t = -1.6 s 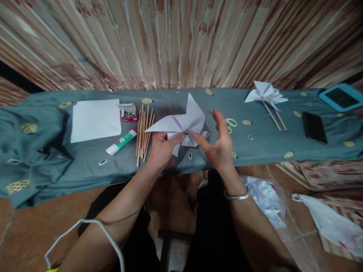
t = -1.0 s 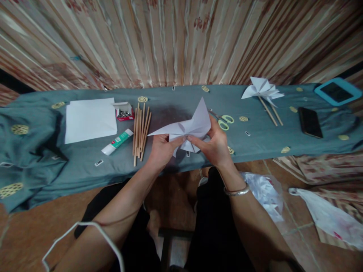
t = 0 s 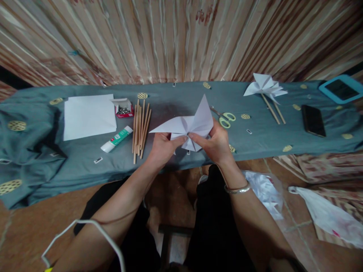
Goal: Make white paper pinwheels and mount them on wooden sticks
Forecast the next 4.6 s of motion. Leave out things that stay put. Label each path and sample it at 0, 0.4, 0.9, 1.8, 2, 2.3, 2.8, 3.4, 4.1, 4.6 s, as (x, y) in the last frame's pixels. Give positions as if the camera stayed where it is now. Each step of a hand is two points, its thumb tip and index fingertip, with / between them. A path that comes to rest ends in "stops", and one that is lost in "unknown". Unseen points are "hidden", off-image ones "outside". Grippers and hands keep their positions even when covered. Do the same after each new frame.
white paper pinwheel: (187, 132) (188, 132) (190, 128) (186, 133) (188, 136) (186, 135) (188, 132) (206, 143) (193, 154) (197, 162)
wooden stick: hidden hidden hidden hidden hidden hidden hidden hidden (181, 127) (187, 142)
left hand: (189, 138)/(185, 134) (189, 136)/(186, 133) (186, 127)/(186, 129) (184, 131)/(183, 135) (185, 133)/(183, 136) (184, 134)/(181, 135) (168, 126)/(174, 132) (148, 126)/(150, 116) (185, 133)/(180, 130) (188, 149)/(187, 150)
right hand: (188, 135)/(195, 120) (190, 134)/(194, 123) (191, 130)/(196, 121) (187, 136)/(192, 126) (188, 137)/(192, 127) (188, 137)/(193, 128) (189, 135)/(196, 125) (209, 145)/(211, 131) (200, 157)/(201, 135) (207, 167)/(225, 125)

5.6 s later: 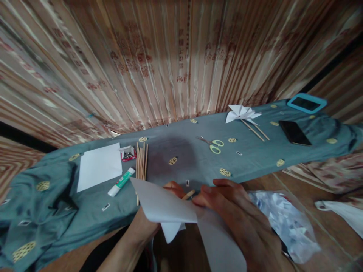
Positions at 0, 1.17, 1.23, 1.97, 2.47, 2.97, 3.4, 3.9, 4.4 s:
white paper pinwheel: (192, 215) (192, 216) (192, 216) (190, 215) (190, 215) (191, 206) (189, 177) (183, 181) (175, 189)
wooden stick: (187, 196) hidden hidden (186, 198) (186, 199) hidden hidden hidden (170, 253)
right hand: (211, 224)/(213, 191) (219, 222)/(200, 196) (219, 221)/(200, 196) (217, 218)/(197, 193) (205, 219)/(194, 193) (202, 201)/(198, 177) (190, 180)/(192, 171) (184, 184)/(186, 176) (176, 191)/(179, 182)

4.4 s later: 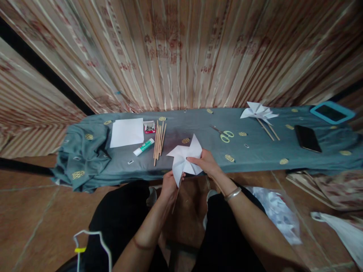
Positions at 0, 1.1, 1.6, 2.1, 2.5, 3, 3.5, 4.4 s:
wooden stick: (176, 196) (186, 192) stops
left hand: (189, 171)/(184, 174) (190, 175)/(189, 174) stops
right hand: (187, 158)/(189, 154) (189, 161)/(189, 154) (190, 160)/(194, 142) (189, 161)/(187, 155) (189, 161)/(188, 161) stops

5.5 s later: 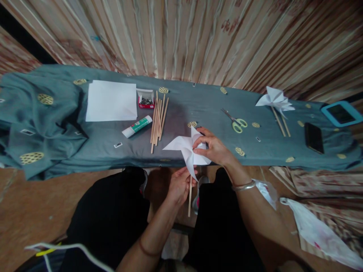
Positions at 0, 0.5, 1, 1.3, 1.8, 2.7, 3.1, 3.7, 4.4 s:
right hand: (194, 151)/(193, 149) (194, 150)/(193, 149) (194, 152)/(192, 149) (194, 152)/(192, 149) (194, 151)/(193, 149) (194, 152)/(193, 149) (194, 151)/(193, 149) (194, 152)/(192, 145) (191, 151)/(203, 121)

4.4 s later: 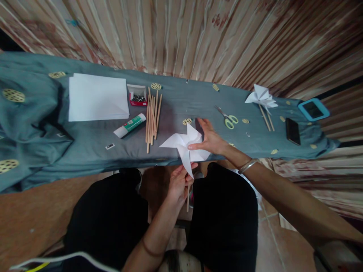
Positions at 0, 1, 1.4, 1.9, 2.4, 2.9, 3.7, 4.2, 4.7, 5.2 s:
white paper pinwheel: (187, 147) (187, 146) (187, 146) (187, 145) (188, 144) (189, 144) (187, 147) (187, 147) (190, 147) (198, 122)
wooden stick: (188, 188) (188, 187) (187, 187) (187, 187) (187, 184) (191, 184) (190, 183) (189, 184) (189, 186) (183, 183)
left hand: (195, 164)/(194, 164) (195, 164)/(194, 164) (195, 163)/(195, 165) (194, 164)/(194, 165) (196, 163)/(197, 165) (199, 165)/(196, 164) (197, 167)/(193, 166) (195, 167)/(191, 166) (196, 170)/(191, 166) (192, 171)/(185, 163)

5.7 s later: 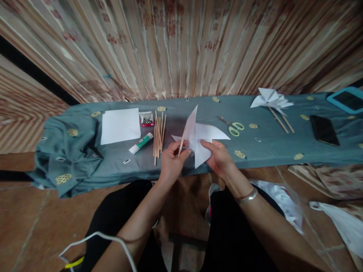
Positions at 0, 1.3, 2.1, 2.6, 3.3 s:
white paper pinwheel: (196, 138) (188, 147) (201, 164) (199, 163) (197, 164)
wooden stick: (182, 141) (174, 157) (185, 166) stops
left hand: (192, 150)/(188, 143) (190, 150)/(187, 150) (203, 166)/(200, 165) (202, 165)/(198, 164) (202, 167)/(199, 161)
right hand: (199, 141)/(198, 139) (214, 148)/(216, 129) (204, 171)/(202, 163) (206, 172)/(202, 161) (201, 170)/(201, 164)

